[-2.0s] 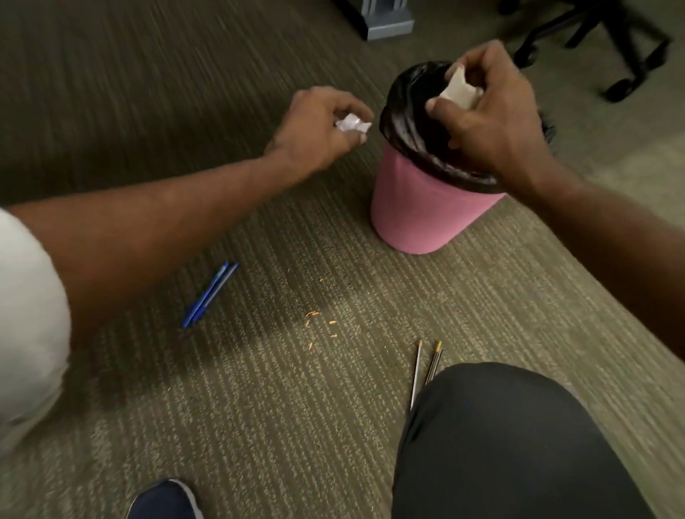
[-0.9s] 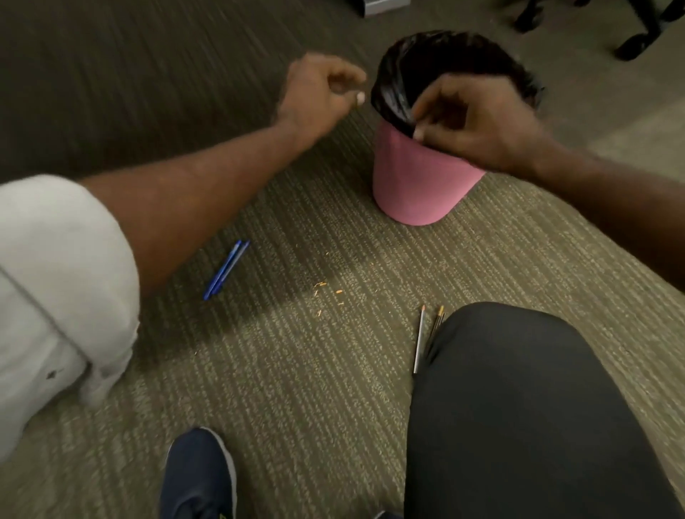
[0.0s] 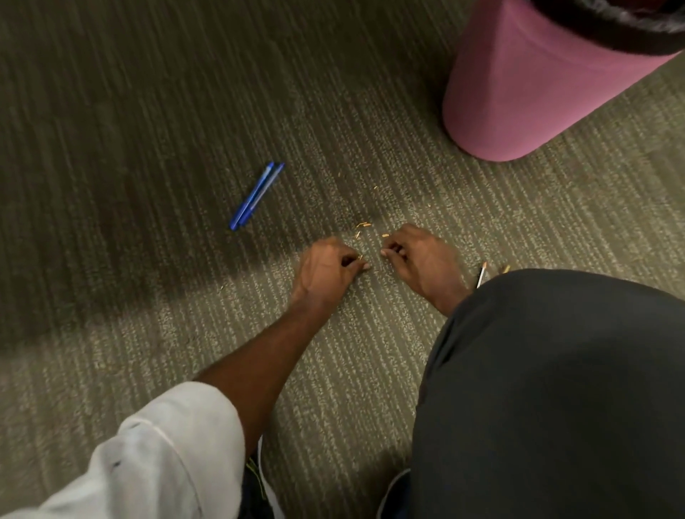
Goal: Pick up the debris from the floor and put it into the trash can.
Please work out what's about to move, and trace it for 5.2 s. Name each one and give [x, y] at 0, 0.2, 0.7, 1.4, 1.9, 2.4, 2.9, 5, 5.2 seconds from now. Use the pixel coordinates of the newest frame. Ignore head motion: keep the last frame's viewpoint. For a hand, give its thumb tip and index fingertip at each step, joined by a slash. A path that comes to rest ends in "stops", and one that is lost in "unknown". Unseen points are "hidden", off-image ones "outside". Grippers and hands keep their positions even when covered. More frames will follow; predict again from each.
left hand: [365, 264]/[356, 265] [358, 259]/[357, 260] [362, 237]/[357, 232] [365, 226]/[364, 212] [364, 220]/[360, 221] [334, 169]/[337, 172] [341, 169]/[339, 178] outside outside
right hand: [385, 249]/[386, 249] [386, 244]/[388, 249] [387, 233]/[386, 226] [396, 227]/[396, 229] [390, 211]/[395, 209] [382, 182]/[386, 179] [378, 183]/[376, 181] outside outside

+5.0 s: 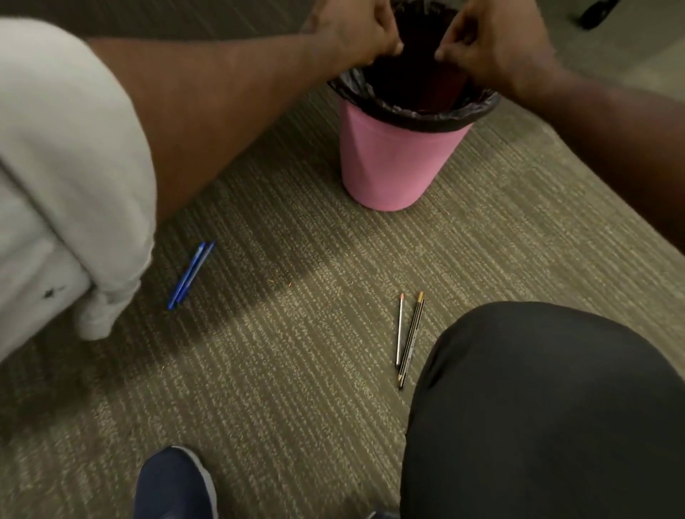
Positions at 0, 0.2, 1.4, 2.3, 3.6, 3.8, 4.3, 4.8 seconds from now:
left hand: [415, 86]/[403, 87] [402, 45]/[410, 37] [278, 226]/[280, 217] [273, 281]/[272, 275] [267, 266]/[269, 269] [271, 262]/[275, 262] [310, 276]/[311, 272] [337, 275]/[341, 271]
right hand: [442, 43]/[443, 44] [459, 47]/[439, 39] [337, 266]/[328, 259] [308, 322]/[310, 320] [288, 281]/[295, 276] [322, 261]/[320, 261] [351, 250]/[352, 252] [353, 254]/[350, 250]

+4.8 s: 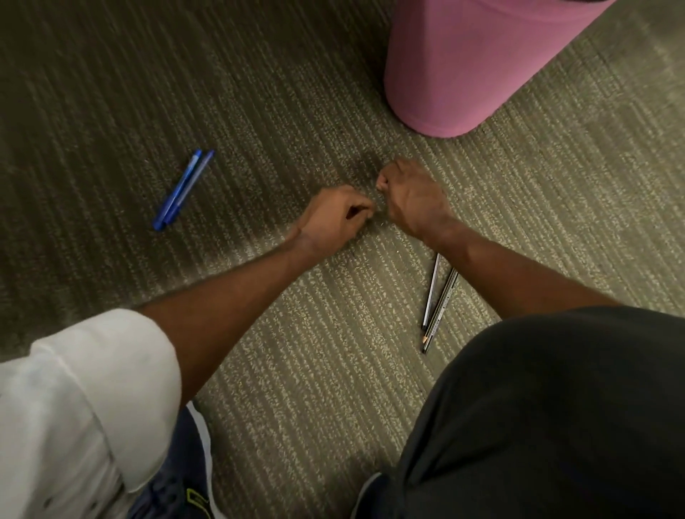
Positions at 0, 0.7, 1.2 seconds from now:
left hand: [365, 213]/[371, 208] [375, 224]/[380, 235] [363, 163]/[361, 165]
right hand: [387, 188]/[383, 184] [442, 156]/[441, 169] outside

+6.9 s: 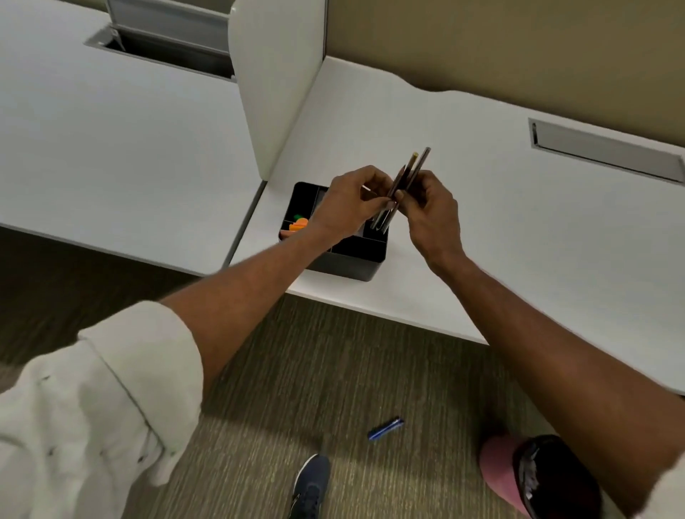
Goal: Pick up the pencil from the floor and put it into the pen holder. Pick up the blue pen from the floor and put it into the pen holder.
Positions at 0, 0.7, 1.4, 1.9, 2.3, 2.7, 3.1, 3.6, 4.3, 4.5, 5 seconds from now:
silver striped pencil: [410, 182] [404, 206] [392, 207] stops
black pencil with yellow end: [397, 187] [396, 205] [386, 209] stops
blue pen: [383, 427] [383, 427] [383, 427] [383, 427] [383, 427] [383, 427] [383, 427] [383, 427] [391, 426] [386, 434] [382, 472]
blue pen: [389, 429] [389, 429] [389, 429] [389, 429] [389, 429] [389, 429] [389, 429] [389, 429] [399, 431] [394, 446] [393, 469]
left hand: [392, 204]/[387, 189] [386, 230]/[382, 215] [395, 238]/[390, 203] [468, 281]/[454, 214] [566, 415]/[533, 330] [517, 482]/[493, 409] [436, 481]/[425, 431] [396, 467]/[392, 438] [376, 441]/[379, 440] [372, 449]/[375, 444] [385, 479]/[383, 463]
right hand: [402, 198]/[402, 193] [386, 221]/[388, 210] [411, 238]/[427, 209] [489, 277]/[514, 230] [571, 400]/[600, 337] [543, 473]/[563, 423] [460, 486]/[471, 452] [415, 475]/[414, 447] [386, 443]/[384, 433] [391, 448]/[386, 440] [399, 476]/[394, 463]

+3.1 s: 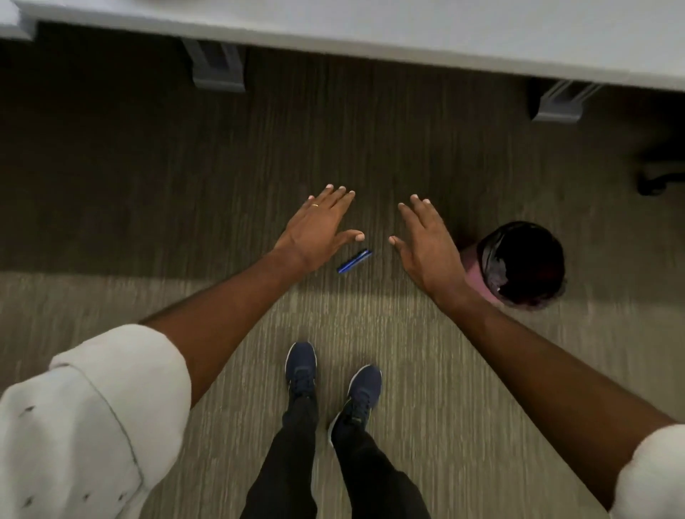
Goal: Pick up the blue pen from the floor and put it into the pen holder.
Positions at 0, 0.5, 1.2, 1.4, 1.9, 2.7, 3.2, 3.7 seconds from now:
blue pen: [353, 259] [353, 259] [359, 258] [354, 265] [338, 278] outside outside outside
blue pen: [359, 261] [359, 261] [367, 260] [363, 274] [348, 273] outside outside outside
left hand: [362, 232]/[349, 188] [354, 274]/[349, 252] [346, 274]/[348, 273] [342, 281]/[344, 276] [340, 283]/[339, 272] outside outside outside
right hand: [394, 238]/[406, 204] [377, 281]/[372, 255] [356, 273]/[353, 266] [360, 276]/[354, 271] [356, 279]/[349, 269] outside outside outside

